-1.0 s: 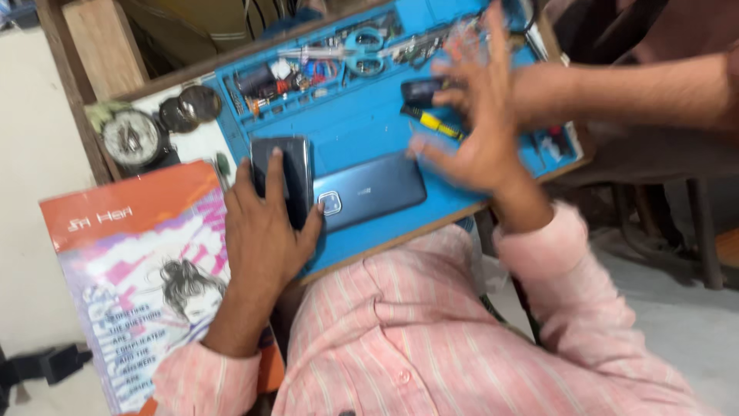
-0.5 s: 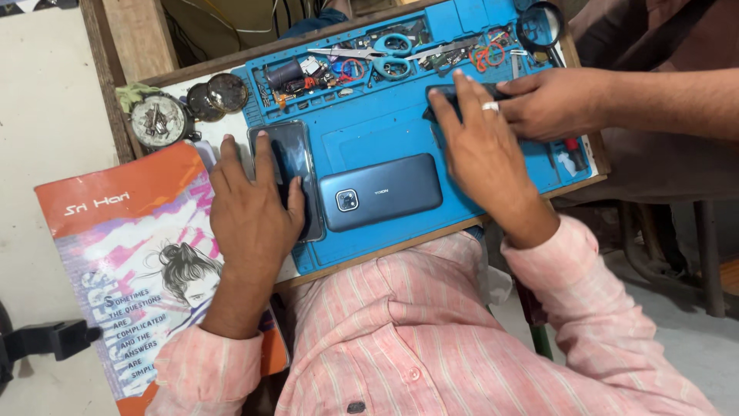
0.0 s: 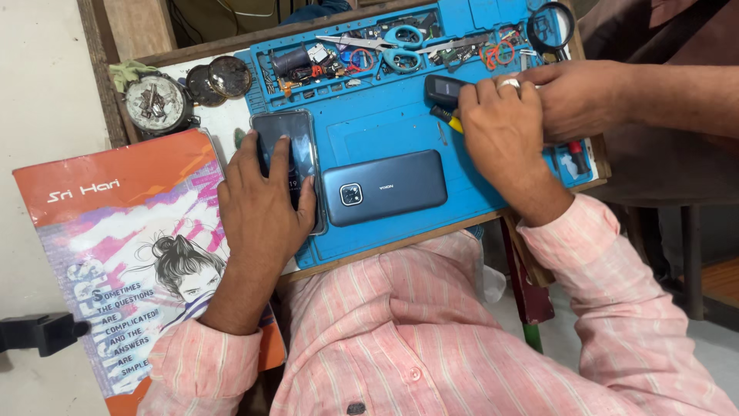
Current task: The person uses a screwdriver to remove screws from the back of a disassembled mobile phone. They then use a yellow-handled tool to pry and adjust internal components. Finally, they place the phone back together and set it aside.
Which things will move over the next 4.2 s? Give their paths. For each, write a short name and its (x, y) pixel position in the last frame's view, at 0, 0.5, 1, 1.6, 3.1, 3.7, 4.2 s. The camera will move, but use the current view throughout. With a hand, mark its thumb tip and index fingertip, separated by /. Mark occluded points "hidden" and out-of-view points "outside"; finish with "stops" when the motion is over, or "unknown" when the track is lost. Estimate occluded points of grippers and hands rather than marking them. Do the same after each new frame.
red rubber band: (499, 54) (499, 54) (499, 54) (499, 54) (491, 54) (515, 30) outside
right hand: (467, 103)/(476, 107) (469, 116)/(477, 112) (448, 147)/(441, 128) (443, 147)/(437, 119) (489, 37)/(494, 33) (514, 39)/(516, 26) outside

